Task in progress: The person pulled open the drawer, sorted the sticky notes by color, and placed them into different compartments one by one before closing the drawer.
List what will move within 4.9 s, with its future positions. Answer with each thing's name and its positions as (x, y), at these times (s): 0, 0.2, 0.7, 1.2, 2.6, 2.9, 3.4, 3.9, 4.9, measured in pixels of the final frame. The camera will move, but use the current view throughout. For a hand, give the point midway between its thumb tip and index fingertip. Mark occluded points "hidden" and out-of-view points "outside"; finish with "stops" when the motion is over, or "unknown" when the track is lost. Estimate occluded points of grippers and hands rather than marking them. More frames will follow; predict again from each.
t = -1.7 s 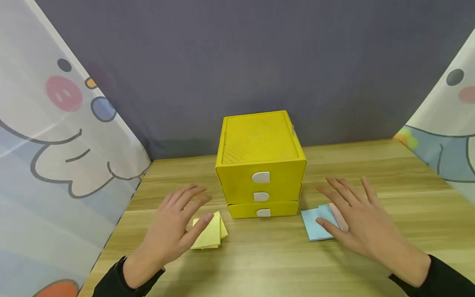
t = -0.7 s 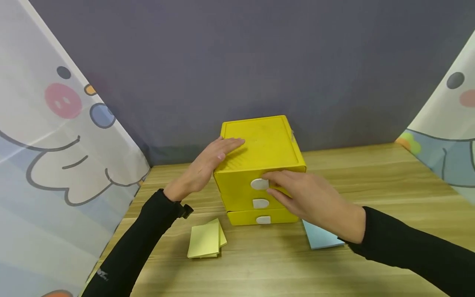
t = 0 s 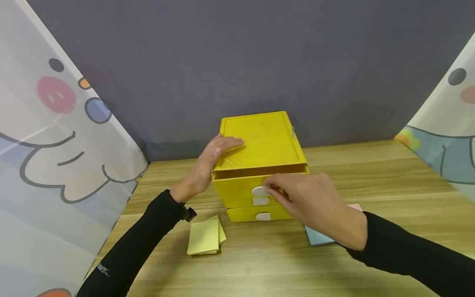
yellow plastic drawer with white handle: (259, 186) (259, 190) (259, 205) (258, 209) stops
blue sticky note pad: (318, 237) (318, 237) (318, 237) (318, 237) (328, 201) (326, 196) (321, 155) (262, 191) (253, 197)
right hand: (267, 193) (267, 204) (266, 237) (331, 230) (327, 212) (332, 200) (339, 160) (275, 196) (266, 213)

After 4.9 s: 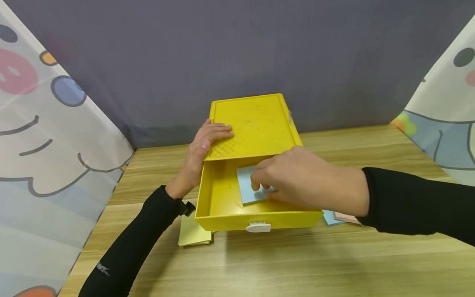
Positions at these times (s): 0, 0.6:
right hand: (265, 201) (277, 148)

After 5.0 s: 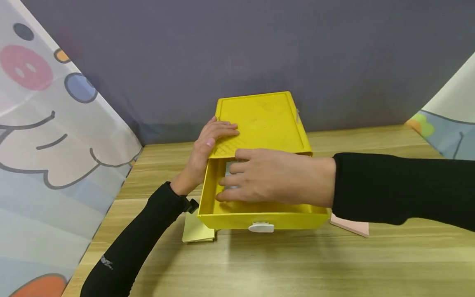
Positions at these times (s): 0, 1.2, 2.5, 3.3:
yellow plastic drawer with white handle: (260, 210) (252, 212) (251, 180) hidden
blue sticky note pad: (230, 173) (237, 182) (237, 182) hidden
right hand: (235, 193) (264, 190) (272, 164) unknown

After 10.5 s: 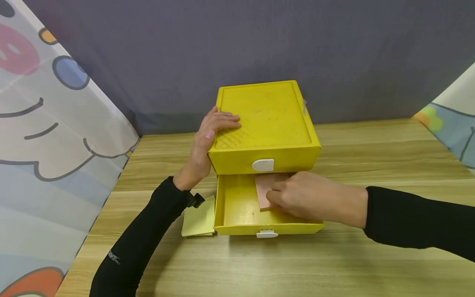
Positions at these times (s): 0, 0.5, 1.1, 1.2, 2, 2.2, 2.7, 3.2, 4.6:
yellow plastic drawer with white handle: (262, 212) (262, 212) (262, 212) (268, 211) (263, 200) (263, 194) (262, 184) stops
yellow plastic drawer with white handle: hidden hidden hidden hidden hidden hidden (250, 198) (250, 198) (260, 211)
right hand: (279, 208) (286, 212) (275, 256) (276, 257) (265, 231) (267, 221) (265, 206) (264, 202) (275, 229)

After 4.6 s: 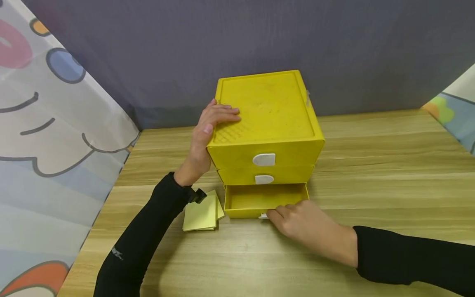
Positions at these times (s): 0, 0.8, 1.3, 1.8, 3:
yellow plastic drawer with white handle: (265, 202) (266, 217) (263, 236) stops
yellow sticky note pad: (200, 214) (200, 214) (200, 214) (194, 213) (241, 212)
right hand: (280, 220) (270, 259) (214, 224) (202, 217) (248, 212)

